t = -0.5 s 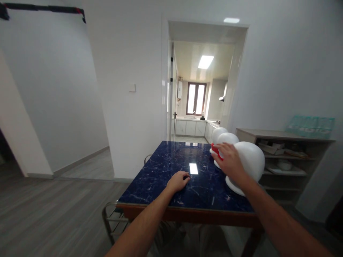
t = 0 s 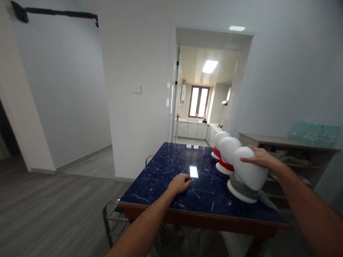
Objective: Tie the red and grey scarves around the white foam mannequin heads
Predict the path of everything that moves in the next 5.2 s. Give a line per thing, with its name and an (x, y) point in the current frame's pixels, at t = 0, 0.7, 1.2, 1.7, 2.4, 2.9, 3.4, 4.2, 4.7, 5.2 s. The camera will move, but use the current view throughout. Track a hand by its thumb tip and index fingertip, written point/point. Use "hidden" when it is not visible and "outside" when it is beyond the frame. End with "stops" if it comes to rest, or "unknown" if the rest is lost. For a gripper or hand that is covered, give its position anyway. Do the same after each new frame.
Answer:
white foam mannequin head: (228, 163) (201, 154) (187, 154) stops
grey scarf: (245, 189) (210, 173) (205, 177) (222, 181) (210, 183) (222, 196) (227, 199) (182, 187) (189, 195) (194, 200)
left hand: (191, 182)/(193, 181) (184, 171)/(183, 165) (187, 178)/(179, 164) (188, 178)/(178, 164) (188, 178)/(176, 163) (187, 176)/(175, 162) (179, 186)/(181, 184) (155, 173)/(158, 172) (172, 190)/(174, 190) (185, 171)/(179, 159)

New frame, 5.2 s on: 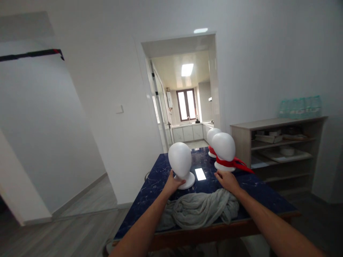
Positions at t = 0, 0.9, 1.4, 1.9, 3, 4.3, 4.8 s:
white foam mannequin head: (181, 164) (158, 149) stops
white foam mannequin head: (224, 151) (224, 151) (224, 151) (224, 150) (182, 164) (180, 165) (179, 166)
red scarf: (233, 163) (233, 163) (233, 163) (222, 161) (198, 182) (218, 185) (231, 182)
left hand: (184, 181)/(175, 169) (163, 158)/(157, 153) unknown
right hand: (216, 173)/(218, 178) (216, 174)/(216, 175) (216, 174)/(217, 175) (219, 152)/(224, 145) (175, 156)/(185, 142) (272, 189)/(265, 187) unknown

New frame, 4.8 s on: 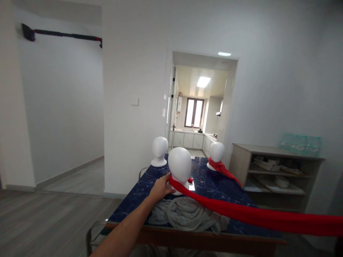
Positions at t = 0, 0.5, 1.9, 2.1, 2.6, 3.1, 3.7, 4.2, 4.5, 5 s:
white foam mannequin head: (180, 169) (179, 170) (180, 167) (174, 166) (151, 157) stops
red scarf: (226, 196) (242, 196) (194, 196) stops
left hand: (174, 190)/(172, 175) (163, 183)/(166, 181) (184, 181)/(174, 174) (178, 178)/(169, 172) (154, 168)/(149, 163) (154, 173)/(147, 168) (180, 188)/(182, 188) (178, 176)/(177, 182) stops

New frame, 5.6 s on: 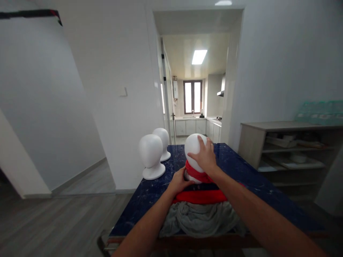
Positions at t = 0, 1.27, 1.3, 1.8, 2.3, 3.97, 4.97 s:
white foam mannequin head: (196, 156) (195, 157) (195, 156) (195, 157) (195, 157) (183, 153) (138, 179)
coral red scarf: (198, 173) (212, 178) (213, 180) (246, 199) (253, 200) (220, 197) (220, 197)
left hand: (193, 183)/(189, 166) (192, 183)/(185, 165) (192, 183)/(185, 165) (184, 181)/(186, 170) (171, 182)/(174, 181) (185, 168)/(179, 161) (139, 219)/(133, 205)
right hand: (189, 154)/(198, 137) (230, 197)/(233, 200) (232, 199)/(235, 202) (330, 229)/(323, 228) (282, 162)/(284, 163) (252, 178)/(257, 179) (251, 179)/(256, 178)

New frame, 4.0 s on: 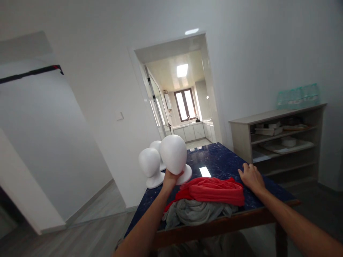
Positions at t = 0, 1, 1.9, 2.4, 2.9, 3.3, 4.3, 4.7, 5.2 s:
white foam mannequin head: (175, 158) (140, 188) stops
grey scarf: (197, 211) (197, 211) (194, 193) (186, 176) (182, 171) stops
red scarf: (183, 193) (183, 193) (177, 182) (180, 188) (169, 178) stops
coral red scarf: (215, 191) (215, 191) (191, 168) (172, 164) stops
left hand: (179, 171)/(174, 166) (147, 222)/(141, 212) (202, 177)/(202, 172) (186, 162)/(184, 161) (187, 180)/(188, 181) (179, 188)/(179, 184) stops

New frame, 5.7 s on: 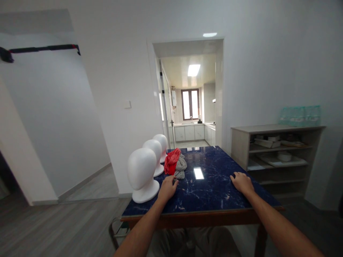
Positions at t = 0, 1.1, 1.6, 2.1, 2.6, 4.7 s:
white foam mannequin head: (143, 174) (148, 174) (147, 174) (160, 167) (196, 159) (195, 163)
left hand: (177, 181)/(177, 178) (153, 159)/(145, 149) (153, 158)/(145, 149) (167, 155)/(160, 144) (203, 147)/(196, 138) (171, 148)/(170, 147)

